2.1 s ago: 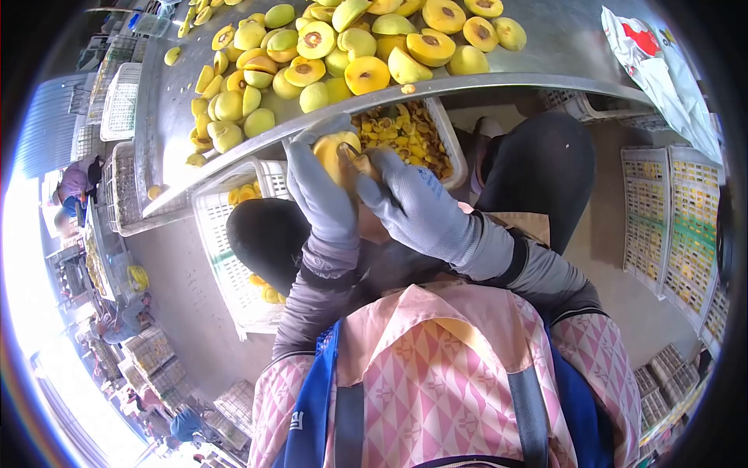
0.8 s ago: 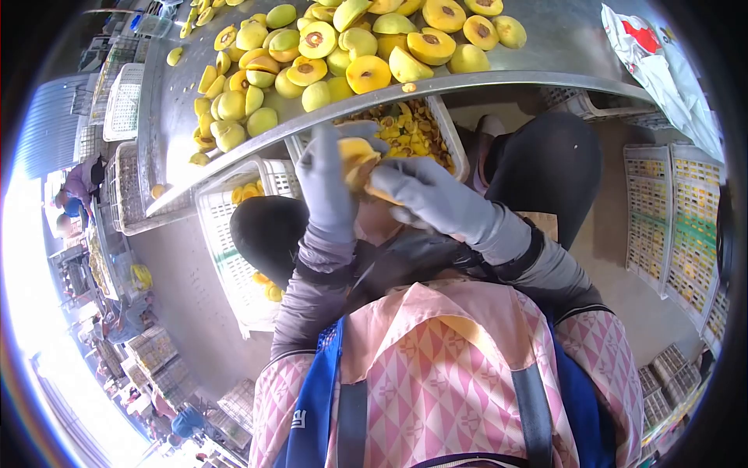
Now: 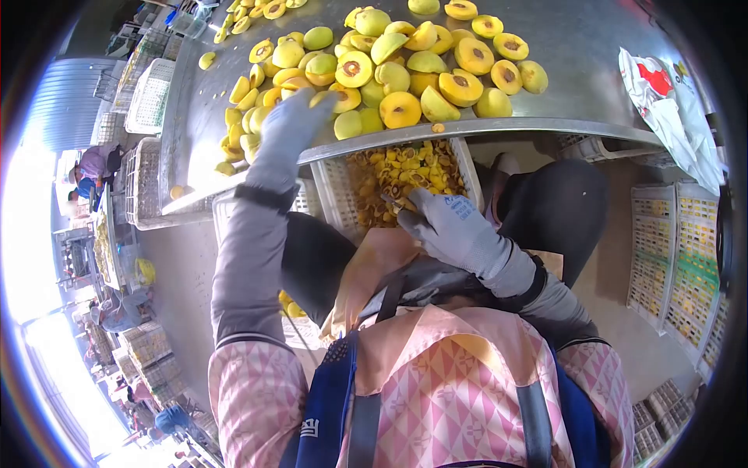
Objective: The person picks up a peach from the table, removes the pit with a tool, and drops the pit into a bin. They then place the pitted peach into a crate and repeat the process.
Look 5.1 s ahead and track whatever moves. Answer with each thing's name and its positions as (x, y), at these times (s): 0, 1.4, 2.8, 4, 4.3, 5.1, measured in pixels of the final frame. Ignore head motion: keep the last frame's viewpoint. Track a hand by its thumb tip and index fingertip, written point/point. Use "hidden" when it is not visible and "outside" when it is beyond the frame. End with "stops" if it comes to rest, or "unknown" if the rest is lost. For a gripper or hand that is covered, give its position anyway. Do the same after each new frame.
small pitting knife: (400, 202) (389, 189) (403, 210) (398, 155) (393, 177) (397, 187)
yellow peach half: (342, 97) (374, 177) (238, 238) hidden hidden hidden
yellow peach half: (354, 69) (354, 69) (354, 69) (379, 153) (370, 173) (382, 174)
left hand: (330, 103)/(308, 98) (374, 159)/(375, 154) (228, 217)/(239, 219) (372, 136)/(373, 116) (374, 154)/(363, 146) (385, 165)/(369, 144)
right hand: (406, 220)/(416, 207) (390, 211)/(400, 197) (406, 226)/(415, 218) (395, 182)/(401, 175) (390, 203)/(405, 188) (396, 213)/(406, 185)

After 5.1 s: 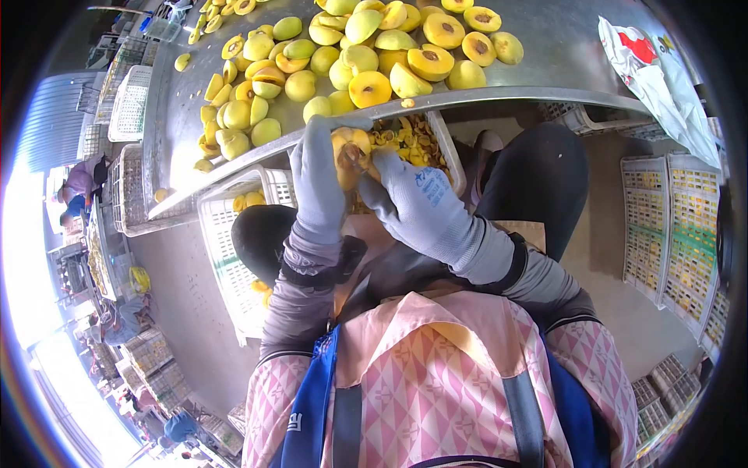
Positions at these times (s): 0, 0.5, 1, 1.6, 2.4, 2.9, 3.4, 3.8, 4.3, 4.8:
small pitting knife: (363, 164) (364, 174) (367, 179) (369, 178) (373, 181) (368, 182) (380, 212) (381, 215) (386, 201) (381, 181)
yellow peach half: (349, 153) (350, 160) (357, 166) (363, 162) (372, 169) (363, 170) (370, 175) (338, 186) (216, 252) hidden
left hand: (354, 144)/(336, 125) (322, 135)/(344, 130) (334, 129)/(363, 134) (335, 132)/(365, 134) (355, 144)/(372, 146) (336, 141)/(367, 142) (341, 152)/(367, 147) (298, 153)/(339, 147) (205, 231)/(210, 227) (296, 103)/(310, 72)
right hand: (366, 191)/(372, 161) (367, 201)/(368, 170) (363, 201)/(365, 175) (366, 197)/(367, 180) (370, 195)/(369, 177) (369, 198)/(378, 192) (369, 190)/(370, 224) (374, 196)/(370, 226) (387, 212)/(402, 198) (381, 193)/(393, 179)

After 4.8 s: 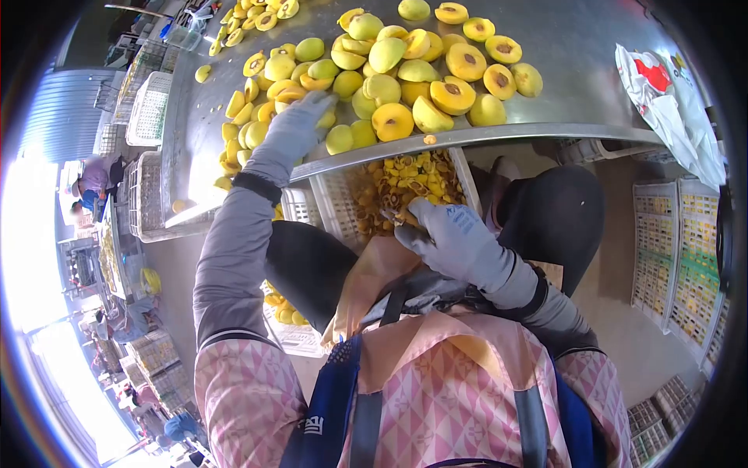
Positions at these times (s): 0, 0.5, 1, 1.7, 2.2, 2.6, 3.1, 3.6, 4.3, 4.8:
small pitting knife: (402, 218) (387, 190) (393, 195) (391, 201) (391, 202) (389, 218) (389, 224) (391, 223) (392, 232) (387, 214)
yellow-green peach half: (324, 112) (350, 182) (364, 194) (370, 197) (373, 197) (378, 206) (383, 205) (389, 204) hidden hidden
yellow peach half: (295, 100) (295, 100) (295, 100) (295, 100) (295, 100) (295, 100) (295, 100) (295, 100) (295, 100) (305, 112)
left hand: (319, 129)/(333, 99) (369, 185)/(362, 150) (360, 179)/(362, 148) (370, 185)/(373, 167) (364, 191)/(368, 165) (353, 173)/(391, 174) (359, 183)/(385, 172) (374, 185)/(390, 181) (243, 195)/(236, 181) (309, 120)/(303, 100)
right hand: (401, 230)/(413, 216) (386, 218)/(396, 198) (390, 219)/(401, 202) (389, 228)/(401, 206) (388, 232)/(397, 204) (385, 238)/(392, 214) (382, 242)/(380, 233) (391, 236)/(391, 218) (398, 245)/(408, 232) (394, 228)/(405, 216)

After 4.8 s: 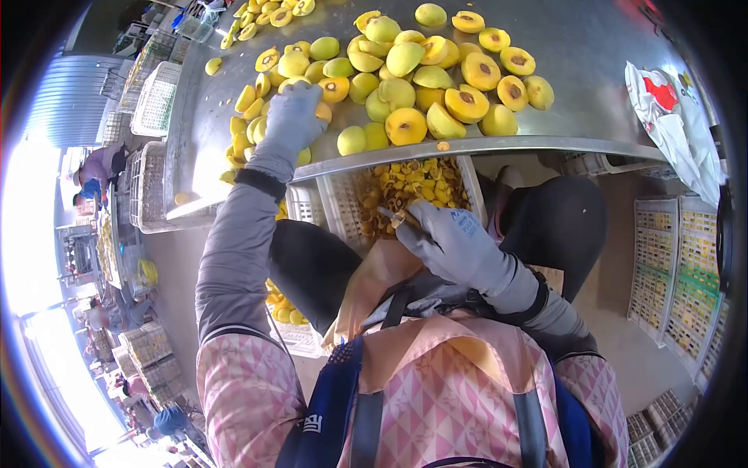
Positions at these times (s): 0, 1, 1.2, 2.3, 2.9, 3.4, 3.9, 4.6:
yellow peach half: (318, 111) (367, 209) (379, 212) (384, 211) (381, 227) (390, 217) (298, 235) hidden
left hand: (321, 119)/(317, 99) (363, 186)/(370, 166) (392, 196)/(375, 172) (348, 182)/(394, 180) (360, 206)/(382, 199) (380, 199)/(394, 197) (270, 210)/(296, 201) (337, 101)/(330, 84)
right hand: (405, 232)/(416, 221) (395, 230)/(402, 210) (396, 230)/(405, 211) (393, 237)/(400, 232) (381, 252)/(390, 246) (392, 243)/(392, 235) (410, 239)/(411, 216) (407, 226)/(417, 209)

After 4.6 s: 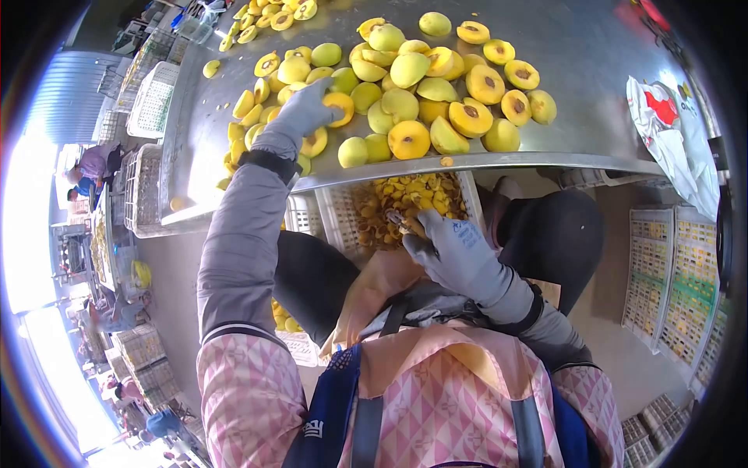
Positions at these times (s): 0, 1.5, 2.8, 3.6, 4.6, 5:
small pitting knife: (408, 223) (404, 230) (404, 245) (409, 241) (399, 216) (402, 230)
yellow peach half: (337, 109) (400, 221) (402, 227) hidden hidden hidden
yellow peach half: (313, 140) (313, 140) (313, 140) (313, 140) (379, 220) (393, 223)
left hand: (339, 111)/(331, 92) (387, 191)/(405, 190) (387, 210)/(396, 192) (234, 241)/(236, 233) (377, 196)/(375, 181) (392, 200)/(371, 197)
right hand: (410, 242)/(420, 225) (402, 251)/(409, 239) (405, 257)/(409, 247) (416, 256)/(422, 240) (398, 240)/(410, 237) (403, 252)/(415, 247)

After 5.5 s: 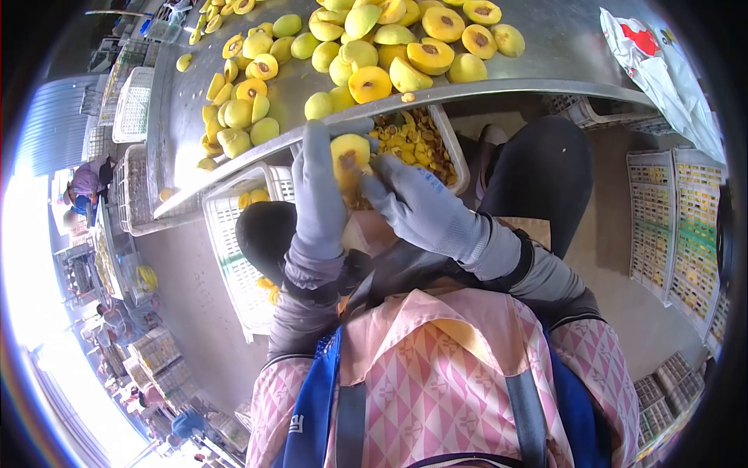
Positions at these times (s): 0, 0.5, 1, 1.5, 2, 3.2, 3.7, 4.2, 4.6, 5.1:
small pitting knife: (366, 171) (369, 173) (372, 175) (371, 175) (363, 122) (370, 167) (369, 171) (396, 194) (389, 191) (375, 173)
yellow peach half: (349, 158) (367, 154) (264, 201) hidden hidden hidden hidden hidden hidden hidden
yellow peach half: (264, 67) (264, 67) (264, 67) (264, 67) (316, 90) (357, 151) (359, 156) (362, 166) hidden hidden
left hand: (336, 132)/(354, 127) (339, 122)/(372, 129) (238, 180)/(261, 171) (244, 78)/(237, 59) (309, 85)/(315, 68) (364, 121)/(359, 104) (331, 121)/(364, 127) (335, 130)/(372, 135) (231, 204)/(240, 207) (249, 72)/(234, 55)
right hand: (365, 191)/(367, 178) (375, 178)/(375, 176) (386, 195)/(380, 168) (375, 188)/(383, 171) (365, 147)/(370, 129) (374, 190)/(378, 161) (370, 192)/(377, 176) (390, 173)/(385, 200) (394, 201)/(400, 184) (382, 190)/(393, 176)

